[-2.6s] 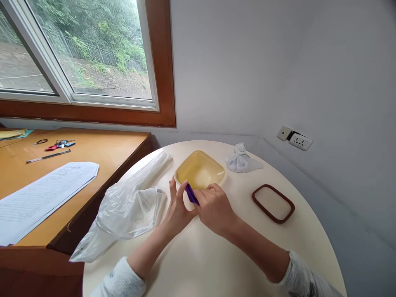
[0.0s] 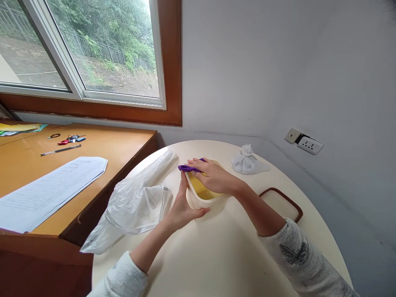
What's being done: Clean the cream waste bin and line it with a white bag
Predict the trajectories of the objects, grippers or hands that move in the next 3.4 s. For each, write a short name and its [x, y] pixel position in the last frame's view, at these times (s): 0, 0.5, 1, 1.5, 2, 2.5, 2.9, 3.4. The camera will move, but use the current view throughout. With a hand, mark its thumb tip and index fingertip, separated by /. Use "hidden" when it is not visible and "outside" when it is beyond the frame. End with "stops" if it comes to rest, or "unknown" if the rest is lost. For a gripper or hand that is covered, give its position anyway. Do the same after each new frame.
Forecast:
cream plastic waste bin: [205, 188] [207, 180] [211, 187] [211, 187] [210, 175] [214, 167] stops
purple cloth: [191, 168] [207, 202] [243, 150] [234, 176] [230, 207] [287, 201] [271, 199] [238, 214]
left hand: [209, 206]/[184, 168] [209, 209]/[182, 168] [209, 207]/[183, 168] [209, 205]/[185, 168] [215, 194]/[193, 164] [215, 180]/[198, 156] [225, 206]/[222, 191] [227, 220]/[230, 223]
right hand: [195, 171]/[183, 164] [215, 192]/[212, 203] [251, 145]/[249, 155] [241, 181]/[231, 185] [245, 196]/[235, 211] [292, 180]/[308, 199] [277, 181]/[287, 198] [254, 181]/[253, 194]

